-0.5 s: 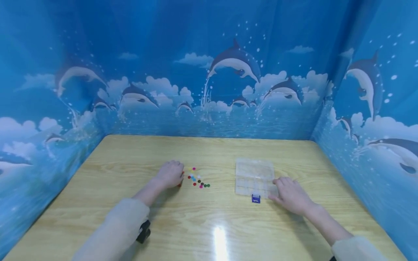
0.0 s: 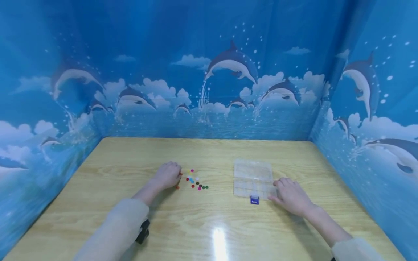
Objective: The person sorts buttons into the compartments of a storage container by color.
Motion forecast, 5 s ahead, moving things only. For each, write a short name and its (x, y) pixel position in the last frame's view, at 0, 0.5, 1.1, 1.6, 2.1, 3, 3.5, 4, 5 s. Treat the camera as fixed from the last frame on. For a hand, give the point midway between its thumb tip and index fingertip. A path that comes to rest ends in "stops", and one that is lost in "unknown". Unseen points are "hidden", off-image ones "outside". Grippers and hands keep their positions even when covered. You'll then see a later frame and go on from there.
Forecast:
orange button: (181, 174) (181, 175) (182, 175) (182, 175) (185, 172) (208, 168) (215, 167) (224, 167) (239, 177)
left hand: (179, 176) (181, 176) (181, 176) (180, 176) (183, 173) (206, 169) (213, 168) (222, 168) (238, 178)

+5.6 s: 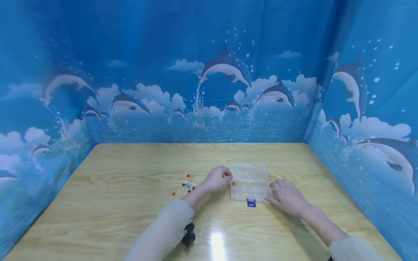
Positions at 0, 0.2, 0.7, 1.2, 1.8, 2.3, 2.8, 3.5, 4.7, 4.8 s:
orange button: (174, 194) (174, 194) (174, 194) (174, 194) (174, 194) (174, 194) (173, 194) (173, 194) (178, 185) (179, 184)
left hand: (231, 178) (227, 176) (214, 172) (195, 169) (181, 174) (174, 183) (173, 192) (173, 194) (176, 186) (177, 185)

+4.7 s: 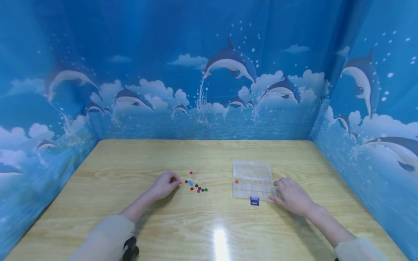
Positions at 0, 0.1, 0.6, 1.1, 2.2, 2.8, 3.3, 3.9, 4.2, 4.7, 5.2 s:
orange button: (180, 183) (182, 181) (193, 176) (202, 174) (227, 173) (235, 176) (240, 178) (241, 182) stops
left hand: (179, 184) (180, 182) (191, 177) (200, 174) (225, 174) (234, 177) (238, 179) (228, 178) (219, 177) (206, 174) (194, 175)

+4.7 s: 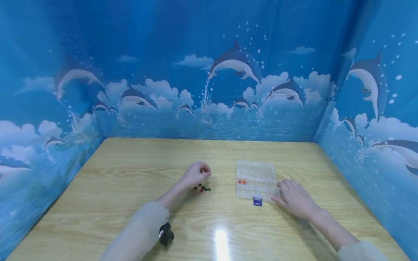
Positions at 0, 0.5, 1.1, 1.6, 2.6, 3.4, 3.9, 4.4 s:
left hand: (210, 174) (198, 175) (191, 176) (187, 178) (190, 181) (190, 182) (188, 182) (190, 176)

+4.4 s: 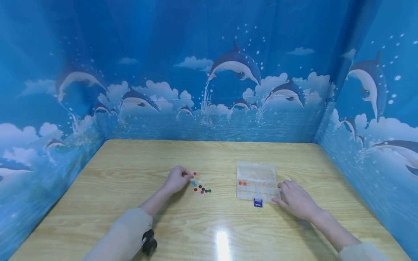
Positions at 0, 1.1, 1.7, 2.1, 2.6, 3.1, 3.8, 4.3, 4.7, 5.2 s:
dark red button: (192, 176) (215, 179) (230, 181) (239, 187) (243, 190) (242, 198) stops
left hand: (190, 177) (213, 180) (229, 182) (238, 188) (241, 190) (239, 186) (226, 182) (214, 178) (200, 176) (193, 180)

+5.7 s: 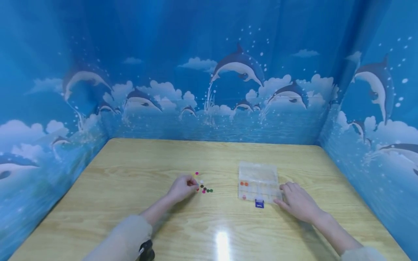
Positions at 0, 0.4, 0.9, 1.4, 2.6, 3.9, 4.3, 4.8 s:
dark red button: (197, 190) (197, 189) (197, 189) (197, 189) (203, 178) (229, 180) (237, 183) (243, 187)
left hand: (196, 187) (197, 189) (198, 189) (197, 190) (201, 179) (227, 181) (235, 184) (242, 188)

